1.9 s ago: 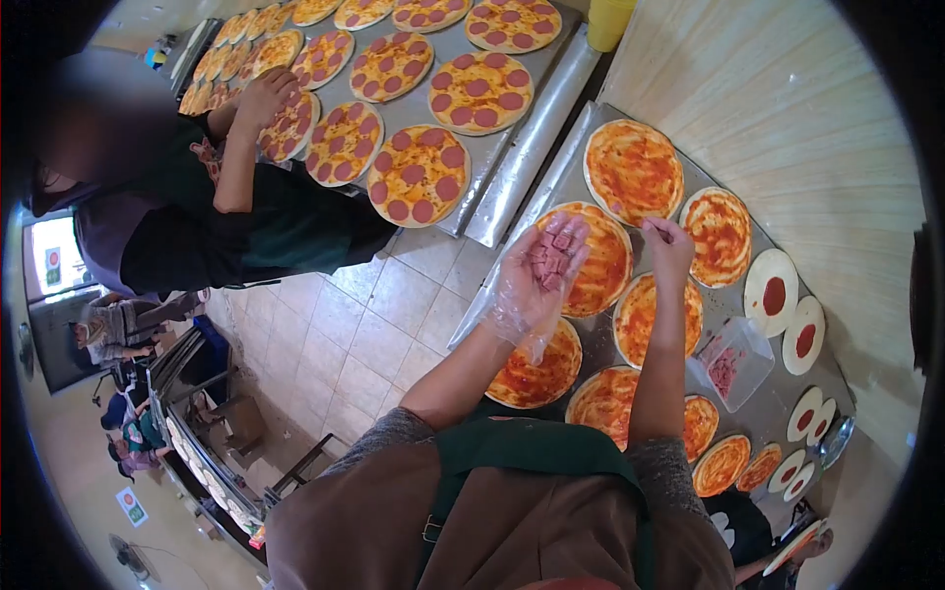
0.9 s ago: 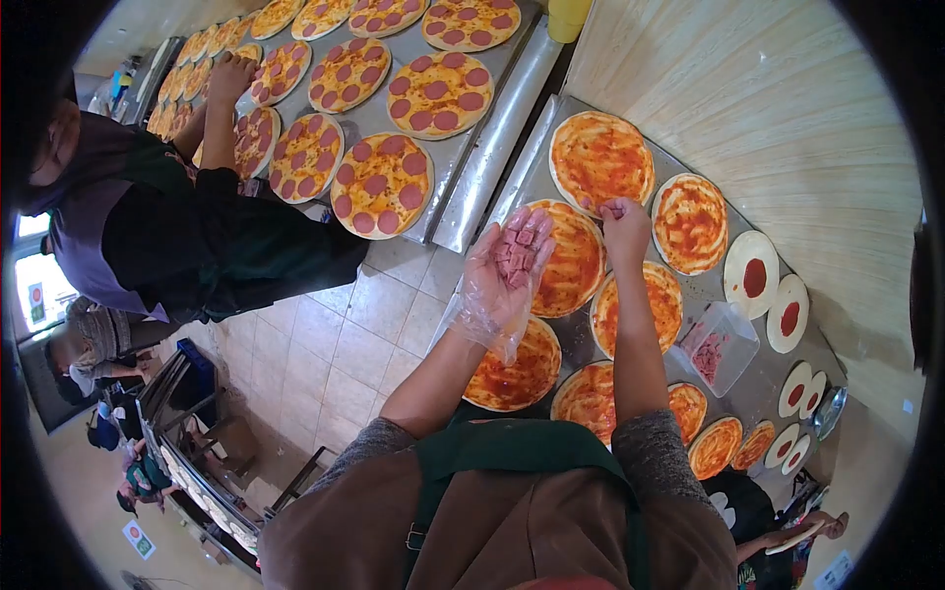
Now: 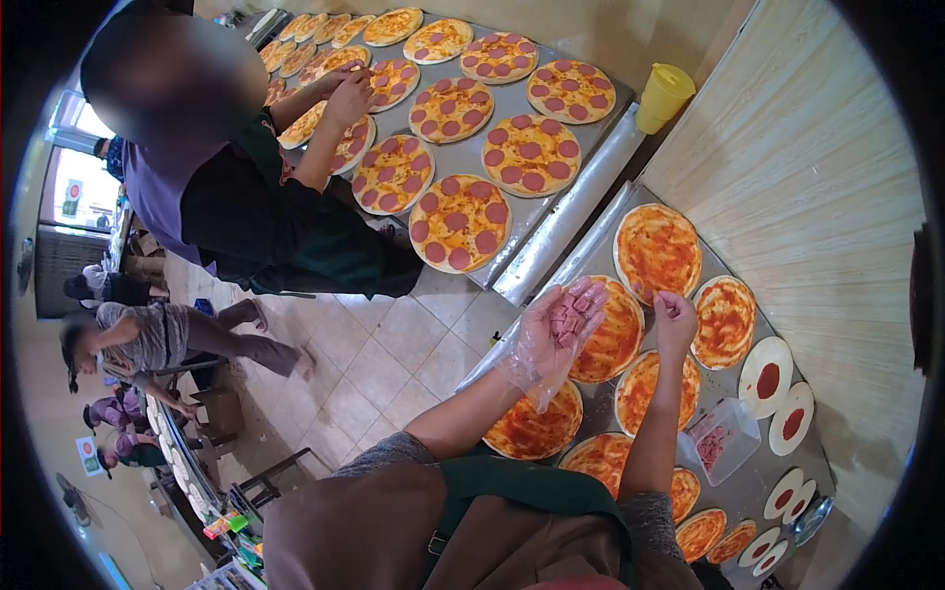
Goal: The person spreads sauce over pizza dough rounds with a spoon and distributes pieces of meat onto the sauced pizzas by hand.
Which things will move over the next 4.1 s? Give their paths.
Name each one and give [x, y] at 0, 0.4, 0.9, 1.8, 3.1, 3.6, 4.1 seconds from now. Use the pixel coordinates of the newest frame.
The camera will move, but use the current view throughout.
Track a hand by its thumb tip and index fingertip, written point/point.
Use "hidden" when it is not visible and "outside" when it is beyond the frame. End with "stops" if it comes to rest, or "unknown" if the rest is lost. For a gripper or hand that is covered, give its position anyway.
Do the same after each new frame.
handful of diced pink meat: [569, 316] [562, 315] [560, 314] [554, 309] [529, 313] stops
left hand: [558, 287]/[586, 282] [549, 285]/[578, 278] [552, 285]/[577, 280] [547, 282]/[568, 277] [519, 286]/[538, 280] stops

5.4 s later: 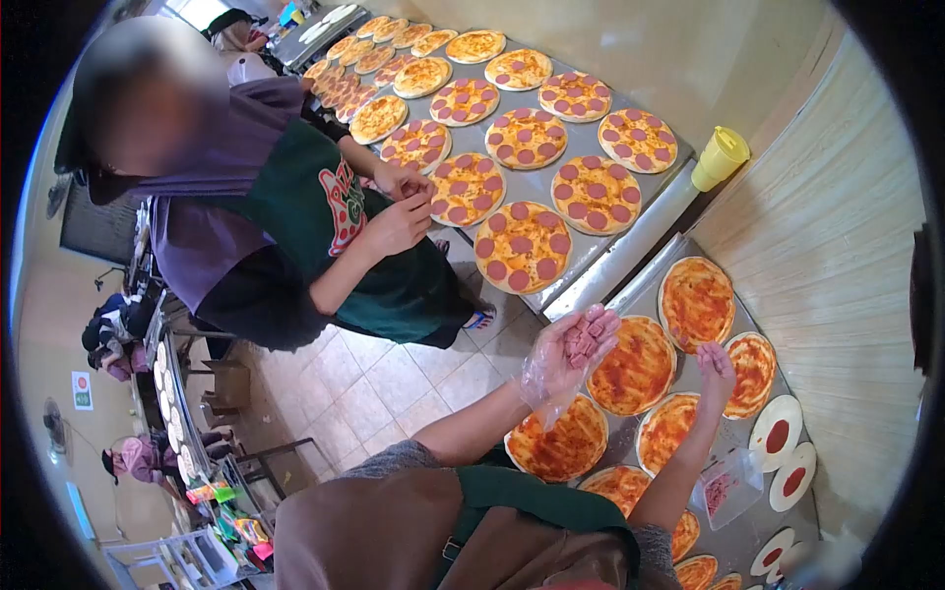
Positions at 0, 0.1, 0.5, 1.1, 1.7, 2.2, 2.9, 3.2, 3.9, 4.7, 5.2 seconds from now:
handful of diced pink meat: [583, 339] [583, 339] [580, 340] [581, 341] [578, 340] [578, 337] [582, 340] [589, 342] [602, 344] [616, 346] [617, 348]

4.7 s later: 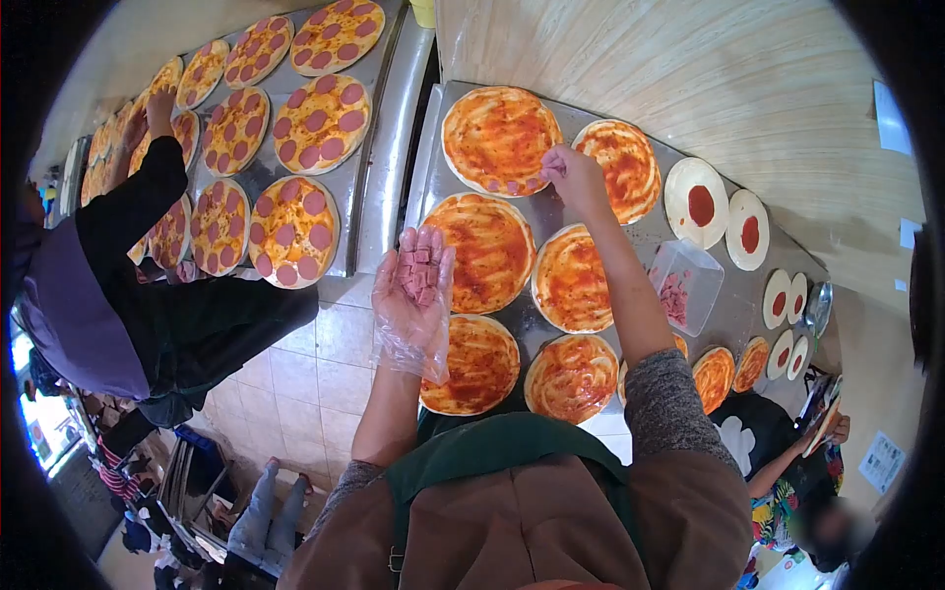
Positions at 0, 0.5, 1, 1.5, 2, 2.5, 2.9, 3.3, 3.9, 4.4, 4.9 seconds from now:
handful of diced pink meat: [418, 273] [423, 272] [448, 259] [459, 259] [451, 258] [444, 261] [442, 259] [439, 261] [432, 267] [432, 272] [436, 260]
left hand: [390, 253]/[406, 233] [394, 251]/[411, 228] [422, 234]/[449, 210] [438, 232]/[465, 212] [430, 235]/[454, 215] [423, 238]/[446, 216] [419, 235]/[443, 214] [414, 240]/[438, 219] [409, 248]/[432, 225] [407, 252]/[431, 229] [412, 236]/[438, 213]
right hand: [549, 169]/[548, 162] [550, 171]/[553, 169] [492, 221]/[496, 210] [489, 230]/[484, 218] [565, 161]/[561, 155] [559, 150]/[559, 144] [564, 137]/[560, 132] [557, 140]/[561, 138] [558, 152]/[565, 150] [555, 119]/[560, 111] [525, 133]/[529, 129]

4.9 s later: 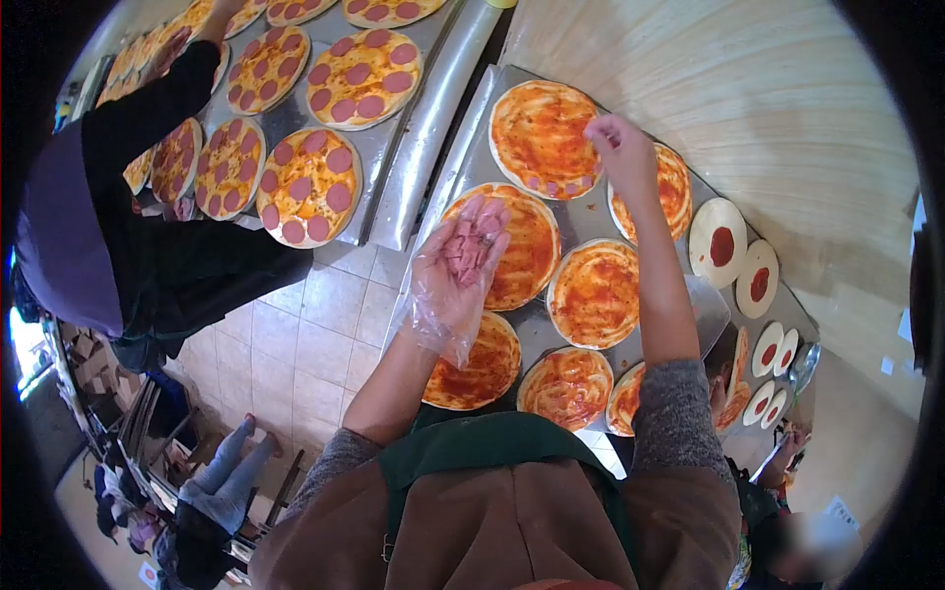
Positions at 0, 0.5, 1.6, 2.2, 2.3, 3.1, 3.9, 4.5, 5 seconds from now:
handful of diced pink meat: [468, 249] [474, 252] hidden [430, 261] [430, 260] [448, 258] [433, 259] [433, 256] [425, 239]
right hand: [581, 138]/[585, 135] [520, 213]/[517, 206] [511, 141]/[510, 137] [505, 145]/[499, 140] [502, 148]/[502, 146] [455, 232]/[456, 221] [501, 123]/[501, 121] [507, 104]/[509, 101] [490, 111]/[494, 114]

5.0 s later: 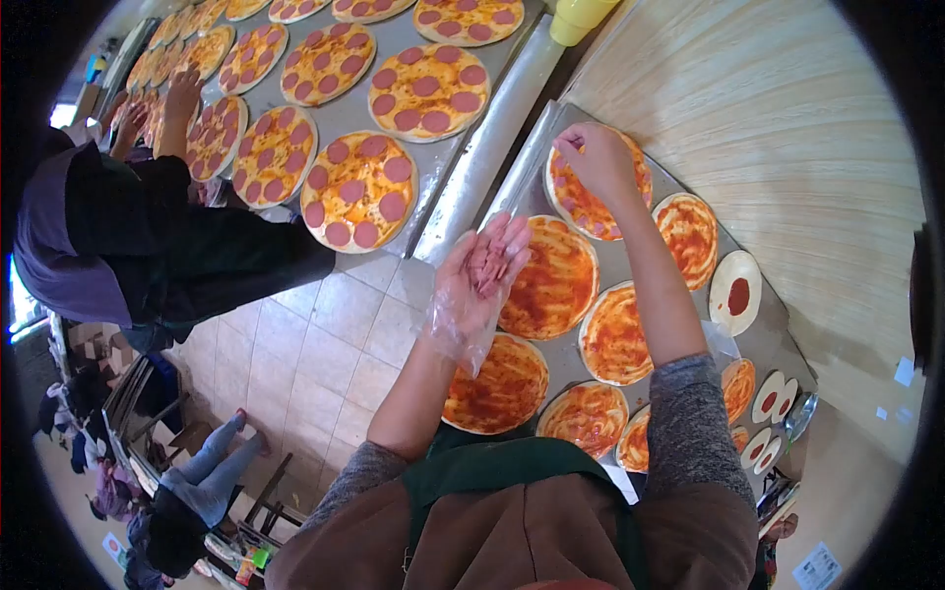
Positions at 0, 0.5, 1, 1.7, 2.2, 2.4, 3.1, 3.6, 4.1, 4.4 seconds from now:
handful of diced pink meat: [486, 263] [495, 254] [503, 251] [495, 256] [496, 245] [503, 245] [509, 255] [491, 257] [478, 253] [476, 252]
left hand: [473, 232]/[506, 218] [478, 218]/[512, 209] [489, 216]/[523, 200] [483, 221]/[512, 206] [477, 211]/[508, 192] [482, 209]/[516, 191] [498, 219]/[527, 206] [480, 224]/[507, 210] [464, 221]/[493, 205] [463, 219]/[492, 203]
right hand: [557, 147]/[560, 151] [514, 236]/[512, 223] [558, 186]/[556, 185] [582, 132]/[588, 132] [577, 173]/[582, 166] [568, 179]/[575, 167] [562, 192]/[554, 183] [595, 125]/[596, 120] [612, 123]/[610, 122] [616, 123]/[615, 121]

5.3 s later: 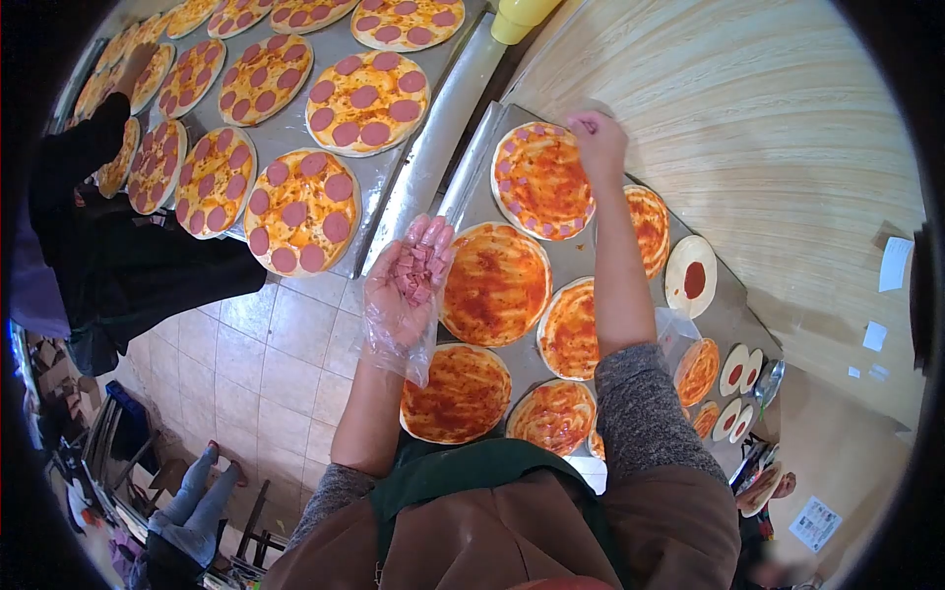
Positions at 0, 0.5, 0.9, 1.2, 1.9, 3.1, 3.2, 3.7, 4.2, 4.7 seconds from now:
handful of diced pink meat: [413, 273] [424, 277] [431, 280] [433, 281] [445, 278] [485, 268] [492, 272] [479, 274] [471, 274] [490, 274]
left hand: [393, 240]/[422, 221] [403, 246]/[431, 223] [410, 248]/[437, 227] [409, 250]/[439, 230] [426, 248]/[452, 225] [466, 239]/[495, 210] [472, 243]/[500, 216] [464, 249]/[485, 225] [455, 248]/[479, 223] [472, 244]/[500, 226]
right hand: [572, 125]/[572, 127] [595, 144]/[592, 139] [579, 135]/[577, 136] [579, 136]/[582, 135] [610, 155]/[607, 152] [509, 271]/[513, 246] [514, 271]/[515, 253] [539, 199]/[543, 191] [541, 203]/[540, 200] [516, 245]/[522, 230]

